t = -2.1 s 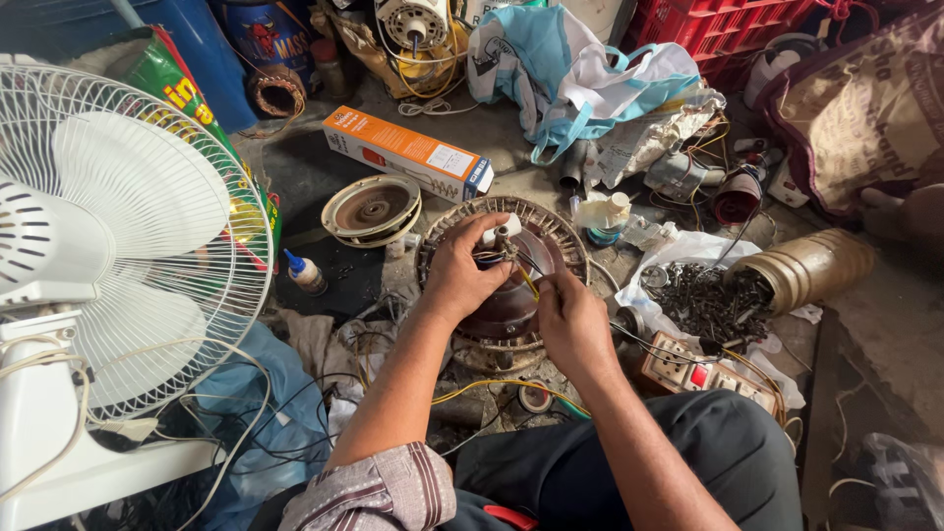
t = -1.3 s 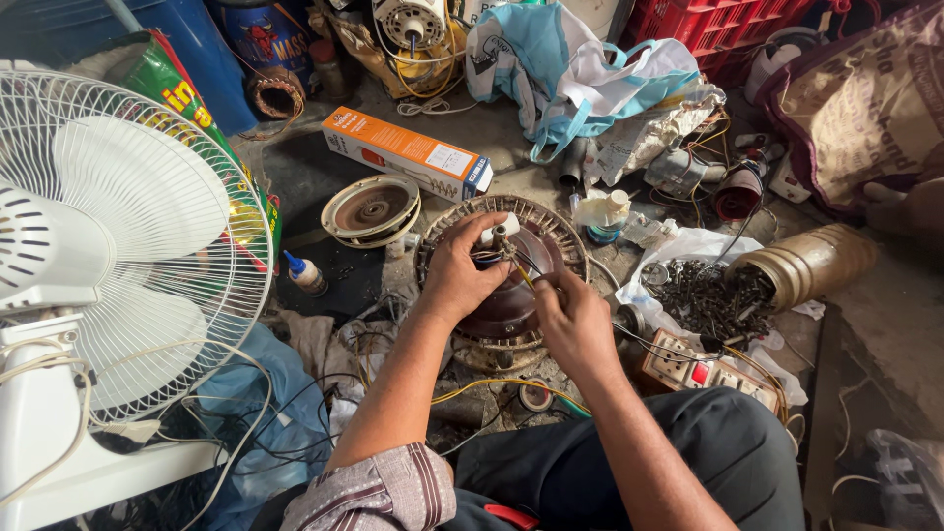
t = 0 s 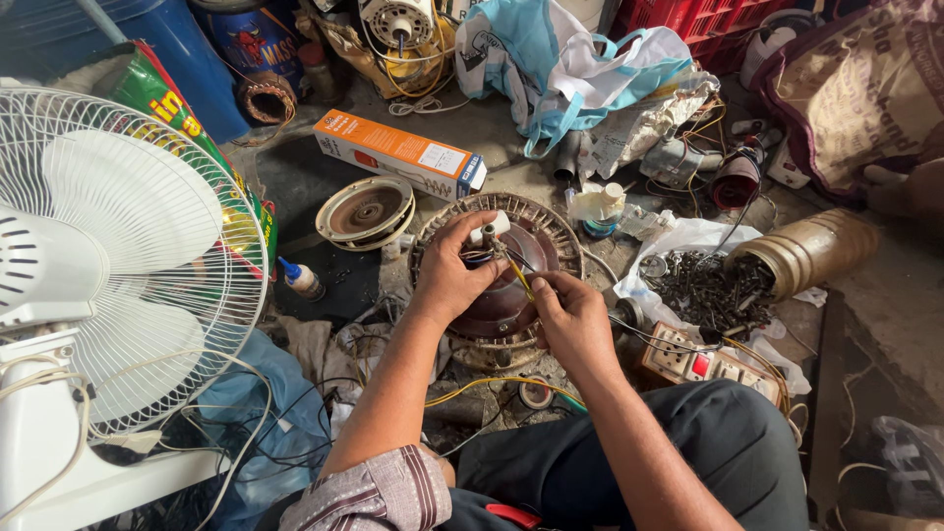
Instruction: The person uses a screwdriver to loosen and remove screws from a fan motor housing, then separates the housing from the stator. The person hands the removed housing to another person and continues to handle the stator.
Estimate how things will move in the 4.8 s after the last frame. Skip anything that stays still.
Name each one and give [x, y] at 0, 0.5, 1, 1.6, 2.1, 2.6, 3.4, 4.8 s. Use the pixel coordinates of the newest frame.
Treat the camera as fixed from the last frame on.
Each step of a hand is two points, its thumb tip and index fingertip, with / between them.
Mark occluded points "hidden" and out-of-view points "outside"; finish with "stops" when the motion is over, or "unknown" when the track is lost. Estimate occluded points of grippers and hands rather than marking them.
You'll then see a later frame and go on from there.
yellow screwdriver: [524, 283] [533, 296] [539, 288] [611, 291] [616, 323] [617, 390] [601, 369] [578, 442]
thin black electrical wire: [527, 265] [526, 266] [524, 266] [583, 318] [589, 331] [563, 377] [549, 400] [551, 405]
left hand: [508, 265]/[495, 215] [507, 267]/[496, 218] [505, 268]/[495, 217] [505, 266]/[493, 215] [542, 339]/[529, 310] [562, 365]/[562, 358] [576, 432]/[557, 398] [540, 413]/[532, 405]
right hand: [536, 283]/[524, 286] [537, 277]/[523, 284] [530, 292]/[536, 271] [597, 295]/[613, 287] [587, 332]/[599, 323] [575, 396]/[582, 386] [562, 396]/[562, 388] [591, 432]/[574, 410]

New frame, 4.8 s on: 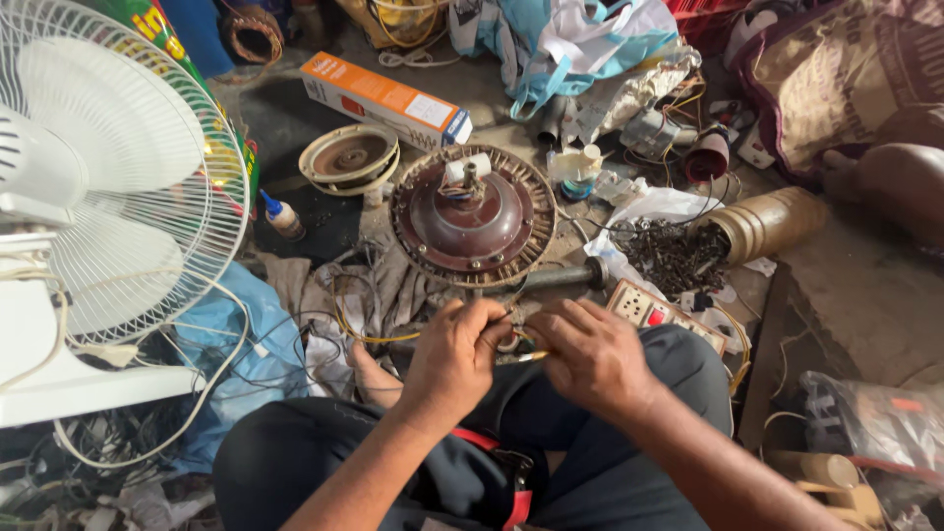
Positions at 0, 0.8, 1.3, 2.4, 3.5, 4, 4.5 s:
yellow screwdriver: [537, 355] [537, 238] [537, 334] [527, 342] [510, 331] [532, 326] [546, 277]
thin black electrical wire: [515, 320] [500, 276] [495, 311] [506, 317] [477, 303] [501, 281] [511, 241]
left hand: [504, 325]/[497, 317] [481, 315]/[473, 311] [483, 323]/[483, 312] [488, 329]/[493, 311] [475, 290]/[480, 278] [473, 286]/[481, 275] [487, 254]/[483, 247]
right hand: [549, 349]/[535, 326] [514, 249]/[507, 209] [506, 313]/[503, 325] [516, 332]/[522, 321] [483, 306]/[478, 315] [509, 294]/[510, 304] [516, 255]/[517, 253]

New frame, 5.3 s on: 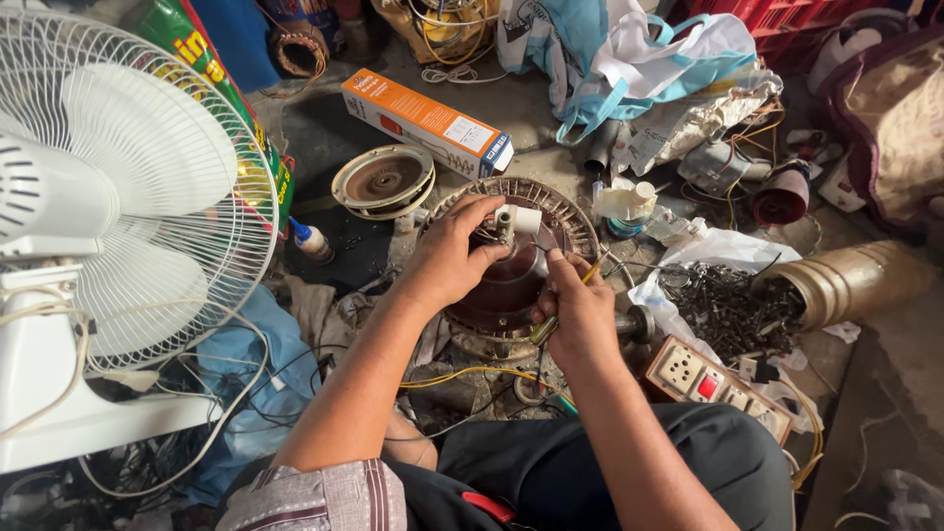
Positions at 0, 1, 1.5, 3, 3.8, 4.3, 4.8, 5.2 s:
yellow screwdriver: [577, 289] [551, 298] [563, 324] [563, 330] [577, 304] [559, 271] [547, 267] [540, 269]
thin black electrical wire: [546, 251] [541, 250] [538, 276] [518, 302] [529, 301] [531, 263] [517, 253] [513, 256]
left hand: [503, 251]/[497, 199] [503, 256]/[506, 202] [524, 281]/[524, 268] [508, 282]/[505, 282] [497, 286]/[496, 289] [472, 281]/[461, 261] [496, 254]/[508, 194] [499, 253]/[514, 197]
right hand: [559, 253]/[557, 262] [534, 258]/[533, 262] [558, 293]/[545, 288] [529, 321]/[523, 325] [545, 300]/[540, 289] [537, 268]/[535, 256] [526, 265]/[522, 257] [518, 269]/[516, 256]

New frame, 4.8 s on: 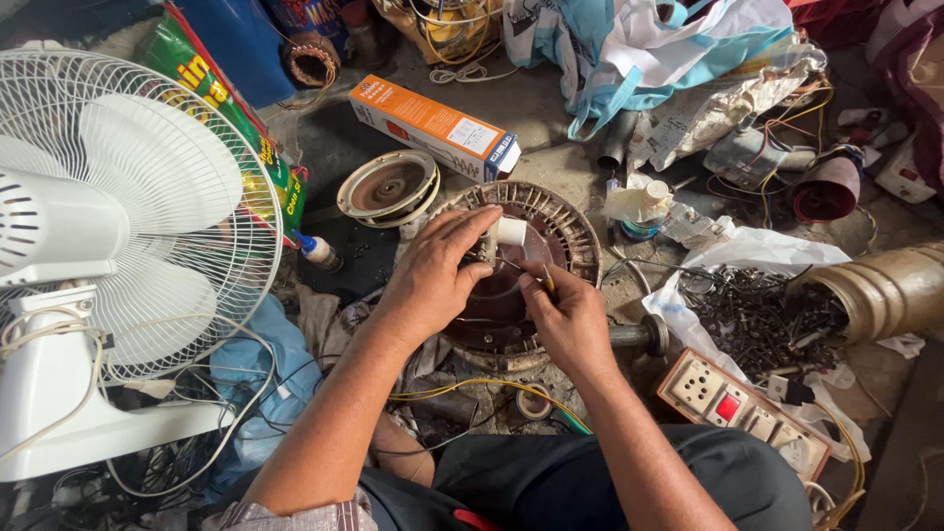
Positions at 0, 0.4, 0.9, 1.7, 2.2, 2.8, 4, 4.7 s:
yellow screwdriver: [549, 280] [540, 284] [545, 280] [542, 270] [535, 272] [537, 270] [565, 366] [574, 360]
maroon ceiling fan motor with white capacitor: [510, 267] [511, 267] [510, 269] [504, 270] [502, 272] [505, 273] [494, 286] [494, 286]
thin black electrical wire: [516, 267] [511, 270] [506, 269] [501, 265] [496, 265] [499, 263] [522, 377] [529, 361]
left hand: [489, 271]/[496, 209] [491, 270]/[503, 212] [489, 270]/[505, 216] [486, 272]/[505, 218] [484, 271]/[505, 220] [486, 272]/[507, 221] [502, 392]/[494, 387] [516, 367]/[503, 379]
right hand: [525, 280]/[523, 270] [516, 285]/[516, 270] [511, 279]/[515, 268] [507, 273]/[512, 261] [506, 272]/[510, 257] [507, 269]/[511, 254] [535, 380]/[540, 370] [540, 372]/[544, 368]

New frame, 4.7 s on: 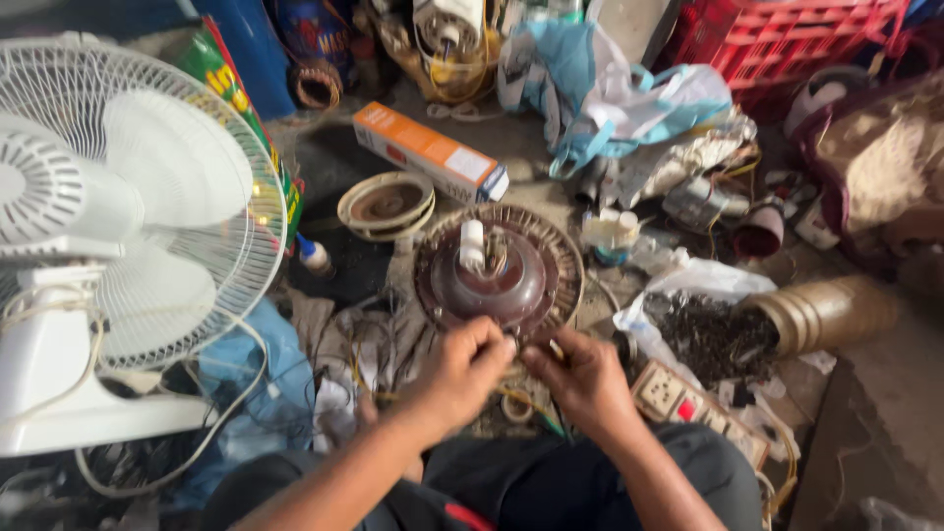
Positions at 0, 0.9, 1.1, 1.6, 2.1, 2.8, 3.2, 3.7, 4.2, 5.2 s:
yellow screwdriver: [558, 351] [502, 253] [510, 263] [530, 288] [523, 298] [527, 301] [526, 304] [527, 300] [521, 289] [530, 293]
thin black electrical wire: [521, 348] [501, 356] [508, 351] [498, 352] stops
left hand: [513, 349]/[499, 361] [477, 342]/[471, 338] [473, 312]/[464, 311] [477, 300]/[468, 301] [484, 298]/[474, 297] [483, 300]/[474, 299] [482, 301]/[472, 300] stops
right hand: [529, 360]/[531, 358] [487, 267]/[503, 233] [512, 271]/[528, 232] [529, 303]/[533, 273] [516, 308]/[521, 281] [517, 312]/[523, 277] [518, 313]/[520, 276] [518, 310]/[523, 274] [527, 303]/[527, 280] [531, 298]/[530, 277]

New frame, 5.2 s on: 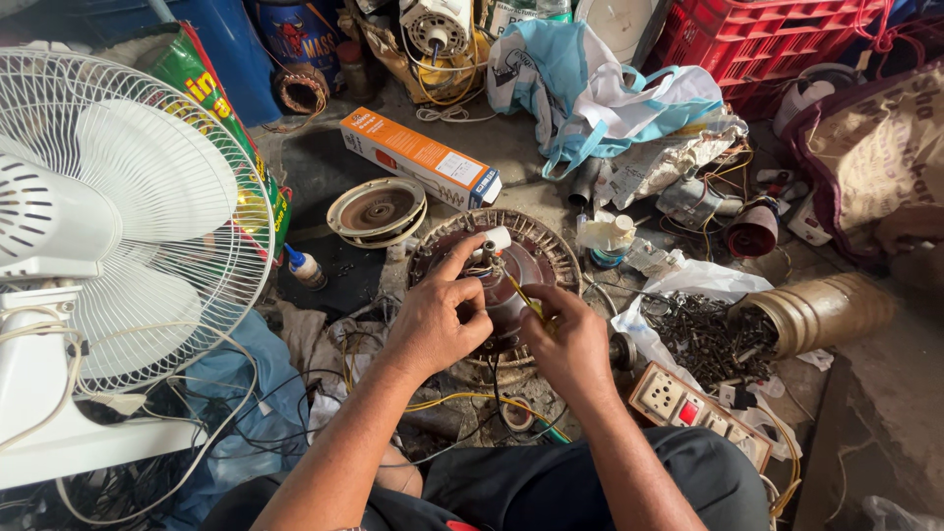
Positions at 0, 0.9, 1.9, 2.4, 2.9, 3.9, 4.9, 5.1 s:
yellow screwdriver: [529, 304] [530, 332] [533, 394] [545, 407] [569, 287] [548, 282] [542, 281] [539, 276]
thin black electrical wire: [496, 373] [503, 350] [494, 396] [502, 408] [537, 281] [526, 266] [516, 266] [509, 262]
left hand: [478, 315]/[466, 316] [487, 338]/[480, 332] [478, 399]/[476, 421] [487, 423]/[476, 421] [488, 282]/[476, 226] [480, 279]/[496, 230] stops
right hand: [531, 309]/[529, 287] [501, 341]/[498, 341] [510, 399]/[507, 402] [524, 395]/[522, 393] [544, 280]/[539, 273] [525, 278]/[521, 273] [517, 279]/[515, 274] [514, 276]/[514, 270]

